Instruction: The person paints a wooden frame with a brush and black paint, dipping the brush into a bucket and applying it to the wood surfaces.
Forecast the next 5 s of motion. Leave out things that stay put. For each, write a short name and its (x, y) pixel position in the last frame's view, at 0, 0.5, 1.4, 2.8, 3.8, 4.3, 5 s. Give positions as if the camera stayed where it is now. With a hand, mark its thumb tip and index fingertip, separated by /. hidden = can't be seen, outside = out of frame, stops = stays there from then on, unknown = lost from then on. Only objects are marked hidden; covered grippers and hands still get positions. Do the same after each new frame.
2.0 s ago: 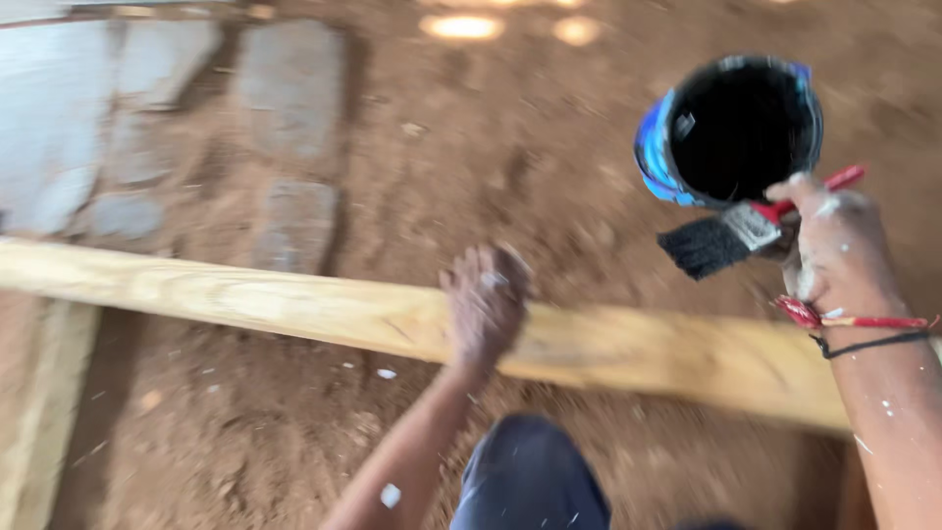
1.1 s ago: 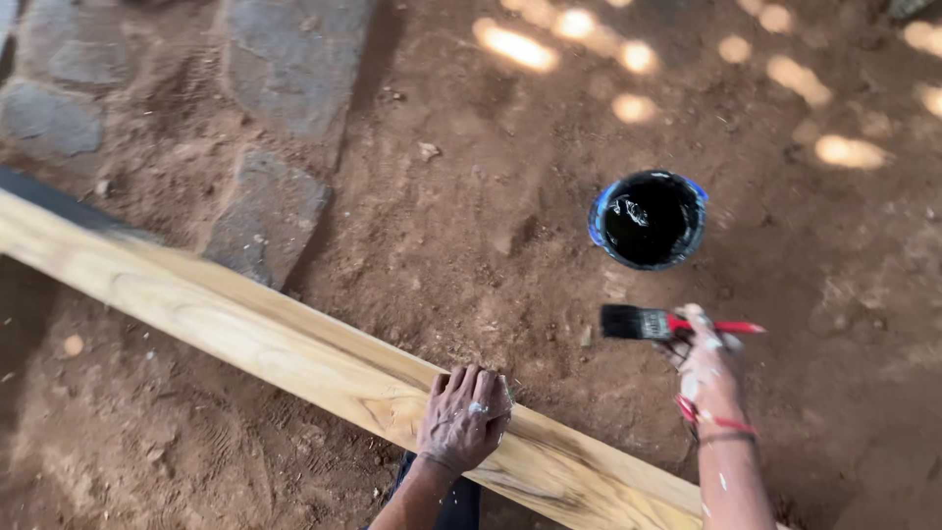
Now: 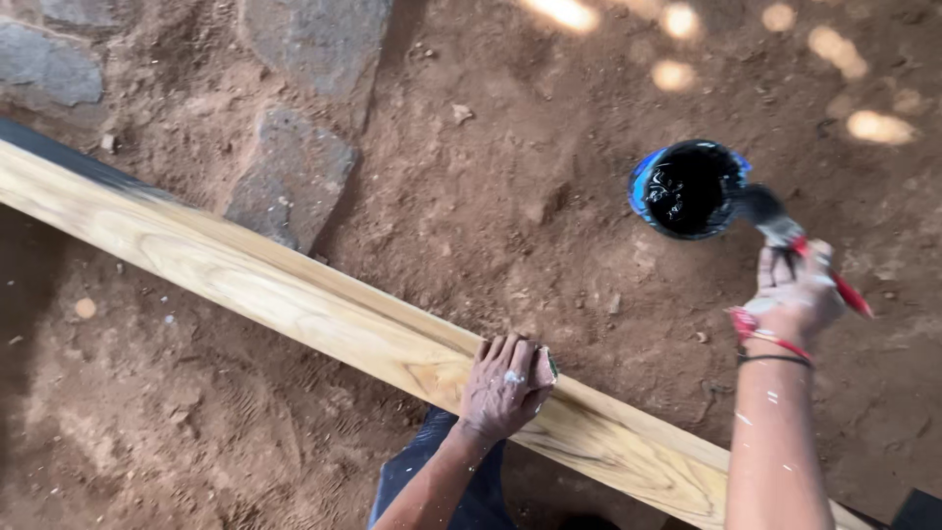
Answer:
red-handled paintbrush: (792, 238) (622, 256) (427, 269) (471, 284) (661, 368) (561, 327) (671, 389)
folded piece of sandpaper: (543, 367) (285, 260) (308, 254) (319, 252) (471, 337) (474, 365) (546, 361)
left hand: (547, 379)/(533, 341) (315, 250)/(312, 250) (330, 243)/(330, 247) (366, 253)/(371, 248) (472, 355)/(460, 322) (500, 369)/(485, 353) (577, 373)/(554, 357)
right hand: (825, 242)/(804, 241) (632, 240)/(629, 243) (429, 280)/(438, 255) (478, 300)/(489, 299) (622, 382)/(627, 382) (557, 336)/(570, 333) (658, 392)/(667, 391)

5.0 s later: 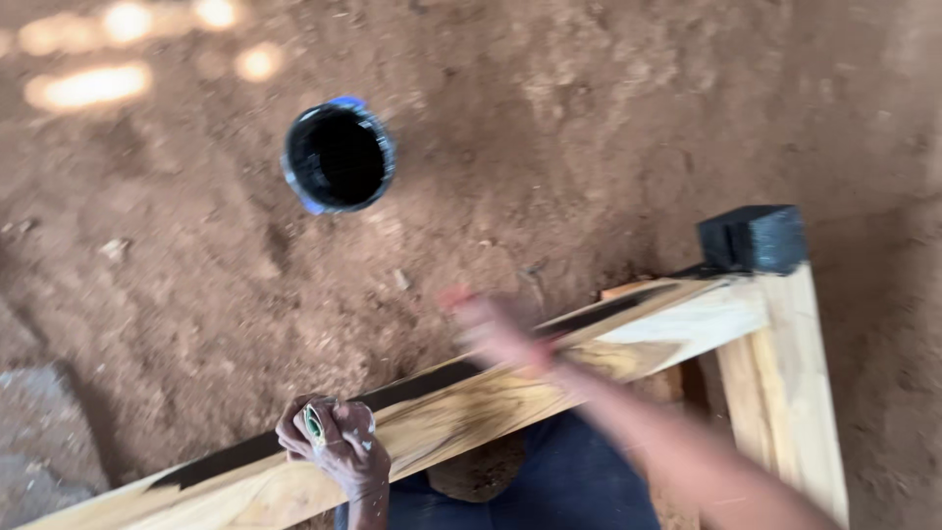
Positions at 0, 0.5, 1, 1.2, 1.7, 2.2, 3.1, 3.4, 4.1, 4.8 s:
red-handled paintbrush: (471, 327) (653, 232) (594, 274) (641, 240) (592, 280) (429, 332) (425, 343) (542, 290) (486, 316) (630, 260)
folded piece of sandpaper: (318, 425) (332, 393) (337, 389) (338, 384) (360, 387) (378, 394) (230, 472) (237, 464) (240, 469) (259, 451)
left hand: (346, 413)/(336, 406) (359, 382)/(343, 382) (354, 370)/(344, 379) (356, 372)/(340, 375) (379, 376)/(350, 370) (403, 376)/(377, 370) (254, 439)/(247, 433) (252, 438)/(246, 433) (243, 440)/(232, 437) (279, 423)/(267, 426)
right hand: (463, 339)/(470, 331) (632, 251)/(640, 248) (581, 283)/(584, 277) (626, 263)/(631, 258) (574, 290)/(583, 293) (435, 341)/(448, 334) (417, 351)/(429, 345) (517, 312)/(525, 301) (466, 330)/(469, 325) (601, 279)/(600, 274)

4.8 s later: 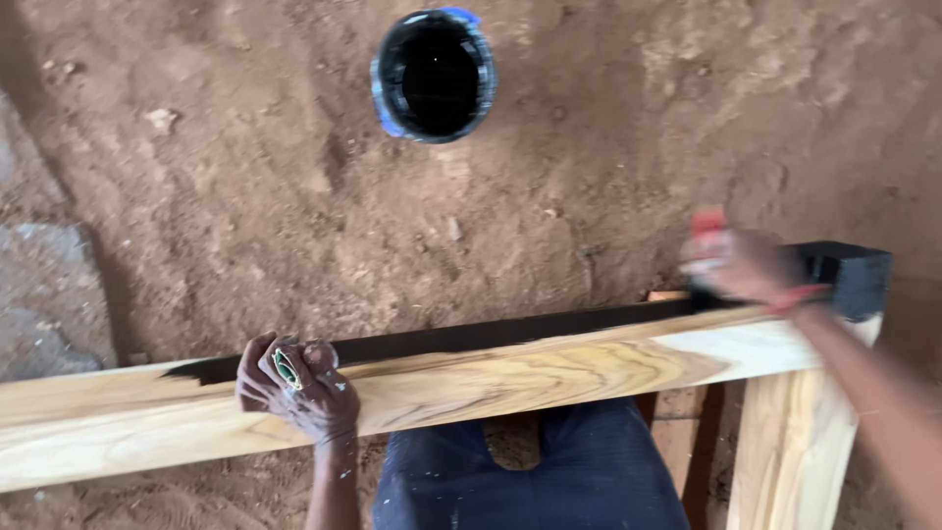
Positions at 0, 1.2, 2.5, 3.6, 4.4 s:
red-handled paintbrush: (706, 262) (728, 241) (804, 261) (625, 268) (802, 253)
folded piece of sandpaper: (291, 367) (471, 320) stops
left hand: (318, 344)/(302, 343) (493, 307)/(470, 296) (493, 305)/(460, 295) (495, 311)/(467, 300) (496, 307)/(463, 293)
right hand: (668, 275)/(668, 269) (713, 255)/(730, 256) (776, 253)/(796, 252) (636, 277)/(648, 272) (767, 253)/(781, 252)

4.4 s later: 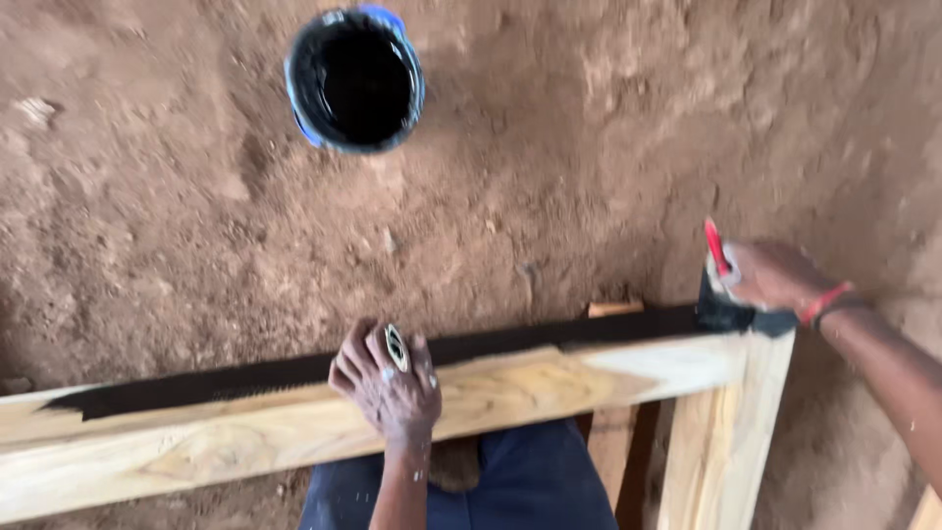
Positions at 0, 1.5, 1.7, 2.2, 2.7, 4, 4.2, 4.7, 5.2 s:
red-handled paintbrush: (721, 274) (661, 290) (721, 290) (687, 300) (448, 305) (505, 298) (225, 339) (424, 312) (388, 331)
folded piece of sandpaper: (397, 347) (394, 343) (392, 347) (392, 351) (385, 365) (50, 421) (47, 422) (60, 419) (57, 407)
left hand: (418, 332)/(382, 317) (417, 332)/(385, 320) (416, 334)/(386, 323) (418, 338)/(384, 326) (409, 343)/(381, 332) (71, 399)/(78, 373) (78, 402)/(70, 373) (85, 392)/(65, 371) (75, 385)/(71, 360)
right hand: (690, 273)/(703, 272) (649, 297)/(656, 294) (709, 301)/(724, 298) (696, 311)/(702, 309) (453, 322)/(459, 315) (478, 317)/(487, 305) (221, 355)/(231, 342) (393, 319)/(410, 317) (374, 337)/(382, 331)

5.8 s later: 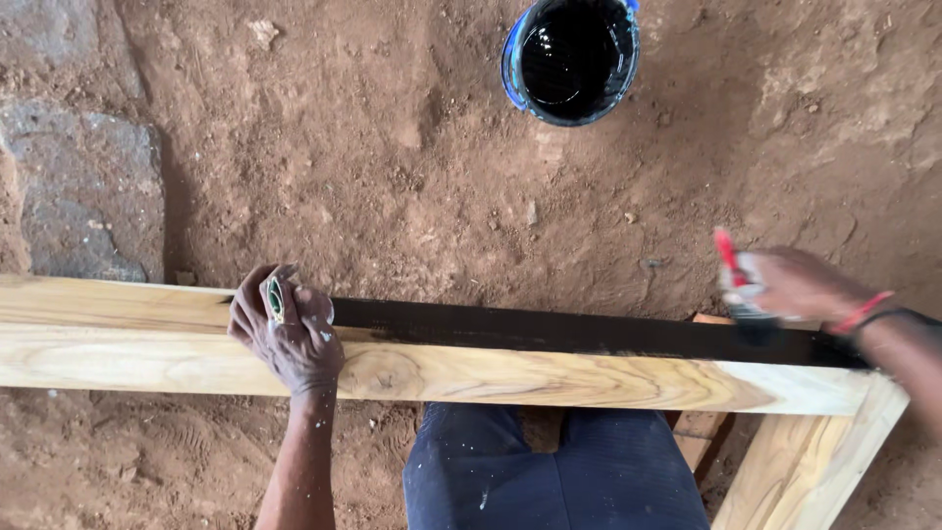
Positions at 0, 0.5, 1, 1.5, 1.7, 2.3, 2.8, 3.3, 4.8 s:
red-handled paintbrush: (740, 284) (644, 303) (604, 301) (784, 292) (522, 292) (707, 290) (520, 286) (356, 249) (606, 157)
folded piece of sandpaper: (280, 299) (280, 290) (279, 289) (280, 297) (278, 296) (284, 299) (275, 315) (281, 320) (300, 295)
left hand: (305, 282)/(294, 265) (307, 277)/(296, 261) (310, 280)/(297, 263) (306, 279)/(294, 266) (305, 280)/(294, 265) (305, 284)/(284, 263) (288, 293)/(277, 266) (296, 292)/(275, 262) (316, 292)/(286, 268)
right hand: (708, 306)/(720, 298) (631, 309)/(639, 310) (605, 314)/(605, 309) (754, 313)/(741, 299) (530, 303)/(531, 300) (679, 291)/(670, 274) (510, 281)/(506, 278) (362, 253)/(372, 251) (596, 104)/(607, 134)

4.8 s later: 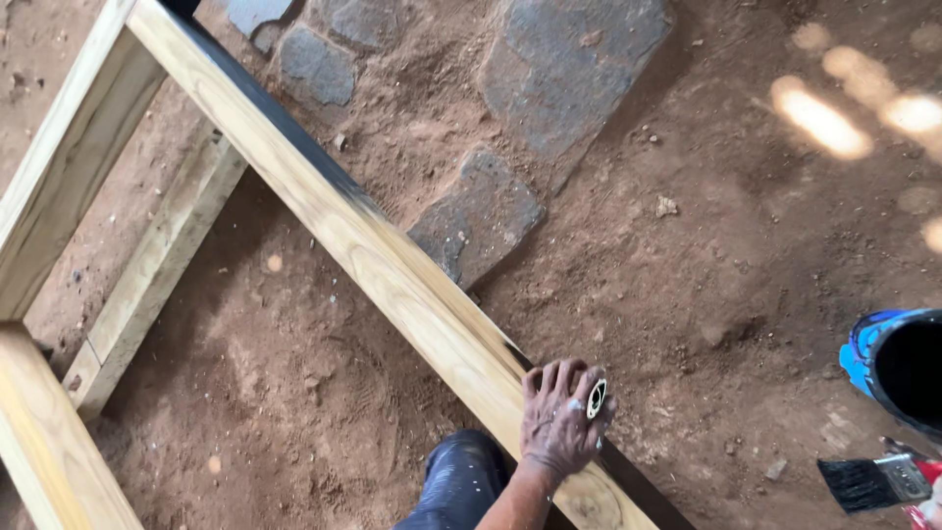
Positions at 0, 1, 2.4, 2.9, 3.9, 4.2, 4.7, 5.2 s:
blue bucket of black paint: (901, 371) (679, 130) stops
red-handled paintbrush: (898, 480) (673, 222) (571, 352) (584, 363) (559, 343) (559, 349) (562, 347) (677, 188)
folded piece of sandpaper: (596, 397) (599, 405) (360, 150) stops
left hand: (613, 406)/(598, 371) (612, 407)/(596, 376) (367, 158)/(359, 137) (368, 156)/(364, 141) (372, 163)/(372, 155) stops
right hand: (916, 428)/(912, 461) (690, 164)/(690, 172) (565, 344)/(574, 344) (576, 359)/(582, 359) (548, 341)/(558, 335) (550, 341)/(564, 337) (555, 342)/(568, 340) (675, 194)/(688, 197)

